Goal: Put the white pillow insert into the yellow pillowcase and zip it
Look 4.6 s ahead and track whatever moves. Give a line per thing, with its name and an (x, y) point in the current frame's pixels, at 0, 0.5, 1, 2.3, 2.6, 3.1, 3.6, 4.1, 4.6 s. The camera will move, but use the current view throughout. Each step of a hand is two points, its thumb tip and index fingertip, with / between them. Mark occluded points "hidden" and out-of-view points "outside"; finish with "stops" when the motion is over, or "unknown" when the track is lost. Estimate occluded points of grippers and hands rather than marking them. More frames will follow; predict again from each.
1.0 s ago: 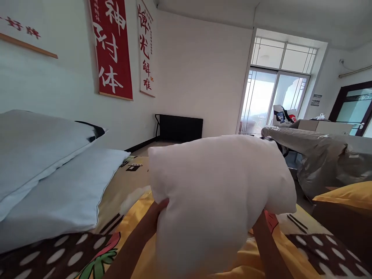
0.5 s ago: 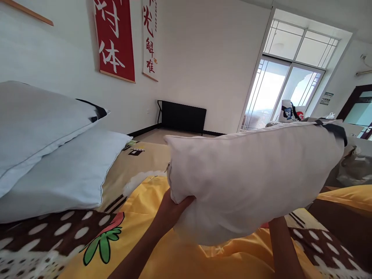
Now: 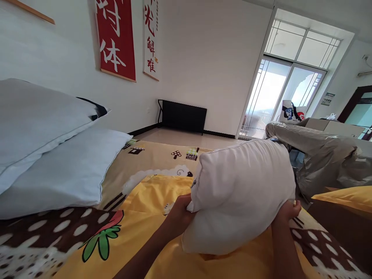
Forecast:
white pillow insert: (241, 192) (248, 201) (265, 211) (248, 193) (251, 194) (265, 213) (258, 196) (258, 193) (270, 204)
left hand: (199, 209)/(200, 217) (211, 232)/(226, 241) (223, 271)/(244, 247) (192, 201)/(197, 192) (186, 203)/(193, 194) (187, 208)/(195, 202) (185, 207)/(191, 200) (189, 205)/(197, 194) (211, 245)/(210, 235)

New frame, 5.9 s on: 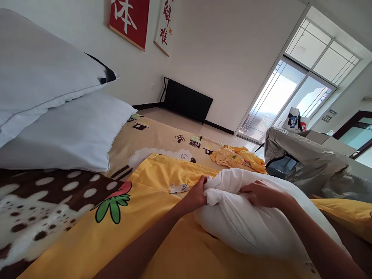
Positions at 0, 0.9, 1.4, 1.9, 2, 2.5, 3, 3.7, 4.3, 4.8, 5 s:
white pillow insert: (267, 217) (269, 203) (258, 180) (258, 178) (259, 180) (277, 210) (344, 197) (274, 205) (271, 198) (262, 203) (263, 206)
yellow pillowcase with fruit print: (183, 244) (183, 244) (183, 244) (183, 244) (183, 244) (183, 244) (186, 251) (181, 243) (180, 246) (175, 242) (172, 245)
left hand: (217, 202)/(214, 184) (204, 184)/(206, 184) (197, 180)/(198, 181) (197, 184)/(198, 187) (199, 182)/(197, 186) (206, 179)/(208, 179) (225, 263)/(225, 239) (199, 234)/(197, 244) (186, 209)/(194, 194) (186, 191)/(191, 183) (189, 185)/(196, 176)
right hand: (250, 198)/(242, 199) (222, 220)/(215, 192) (209, 177)/(202, 167) (203, 179)/(201, 179) (203, 179)/(204, 180) (232, 195)/(231, 191) (357, 157)/(369, 169) (211, 185)/(212, 182) (223, 168)/(225, 165) (206, 192)/(208, 190) (204, 202)/(204, 202)

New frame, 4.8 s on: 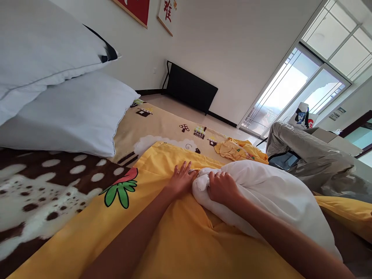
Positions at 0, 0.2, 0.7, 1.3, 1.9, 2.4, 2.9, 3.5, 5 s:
white pillow insert: (270, 198) (272, 200) (273, 201) (273, 203) (270, 202) (272, 199) (273, 200) (270, 199) (269, 208)
yellow pillowcase with fruit print: (183, 229) (182, 231) (182, 233) (180, 235) (183, 232) (185, 233) (186, 232) (185, 227) (183, 213)
left hand: (192, 180)/(196, 173) (194, 175)/(202, 166) (197, 175)/(201, 168) (196, 176)/(203, 168) (205, 171)/(213, 169) (204, 170)/(210, 168) (205, 171)/(208, 169) (191, 176)/(195, 171) (204, 171)/(204, 170)
right hand: (213, 183)/(214, 181) (210, 193)/(211, 192) (209, 196)/(209, 195) (208, 200)/(207, 200) (208, 187)/(209, 183) (208, 177)/(208, 176) (210, 176)/(206, 168) (210, 176)/(207, 169) (208, 182)/(202, 155)

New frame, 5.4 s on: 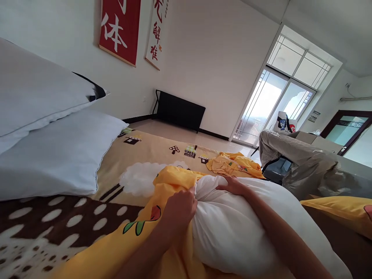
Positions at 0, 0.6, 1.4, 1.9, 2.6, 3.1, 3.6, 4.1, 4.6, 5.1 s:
white pillow insert: (259, 225) (279, 221) (267, 221) (260, 221) (288, 235) (296, 237) (299, 236) (276, 240) (313, 265) (328, 274)
yellow pillowcase with fruit print: (169, 229) (158, 221) (167, 213) (170, 205) (185, 228) outside outside (202, 233) (182, 231) (201, 235)
left hand: (192, 198)/(193, 198) (182, 189)/(184, 190) (205, 210)/(208, 212) (187, 208)/(196, 202) (188, 214)/(194, 208) (225, 197)/(224, 190) (220, 204)/(221, 199) (218, 273)/(225, 259) (212, 172)/(212, 168) (285, 198)/(285, 196)
right hand: (216, 187)/(216, 179) (218, 223)/(204, 207) unknown

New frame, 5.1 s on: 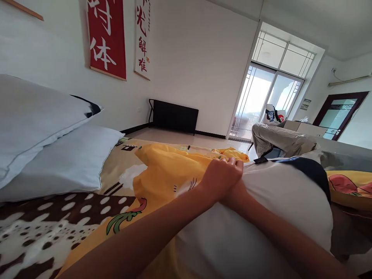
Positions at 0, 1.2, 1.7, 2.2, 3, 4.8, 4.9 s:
white pillow insert: (262, 217) (256, 198) (252, 200) (246, 203) (250, 203) (238, 194) (244, 189)
yellow pillowcase with fruit print: (166, 198) (195, 193) (196, 192) (187, 191) (202, 181) (183, 189) (194, 183)
left hand: (228, 169)/(232, 169) (210, 211)/(207, 209) (218, 205)/(220, 196) (202, 211)/(200, 214) unknown
right hand: (209, 175)/(207, 176) (226, 195)/(218, 186) (219, 171)/(213, 168) (206, 196)/(199, 190) (211, 175)/(208, 173) (208, 206)/(212, 210) (224, 174)/(224, 177)

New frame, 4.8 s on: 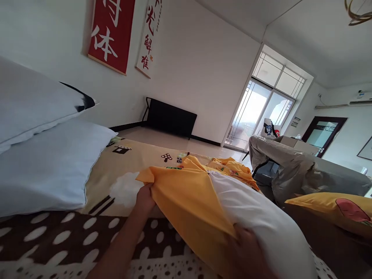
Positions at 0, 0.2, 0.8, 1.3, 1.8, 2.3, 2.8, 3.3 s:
white pillow insert: (262, 221) (276, 218) (282, 232) (252, 152) (236, 180) (237, 181) stops
yellow pillowcase with fruit print: (195, 209) (211, 203) (219, 196) (208, 167) (209, 193) (209, 196) stops
right hand: (227, 234)/(231, 238) (249, 196)/(246, 198) (263, 207)/(264, 213) (261, 172)/(261, 172) (197, 196)/(196, 203) (190, 209)/(189, 213) (184, 222)/(183, 217) (192, 221)/(192, 223)

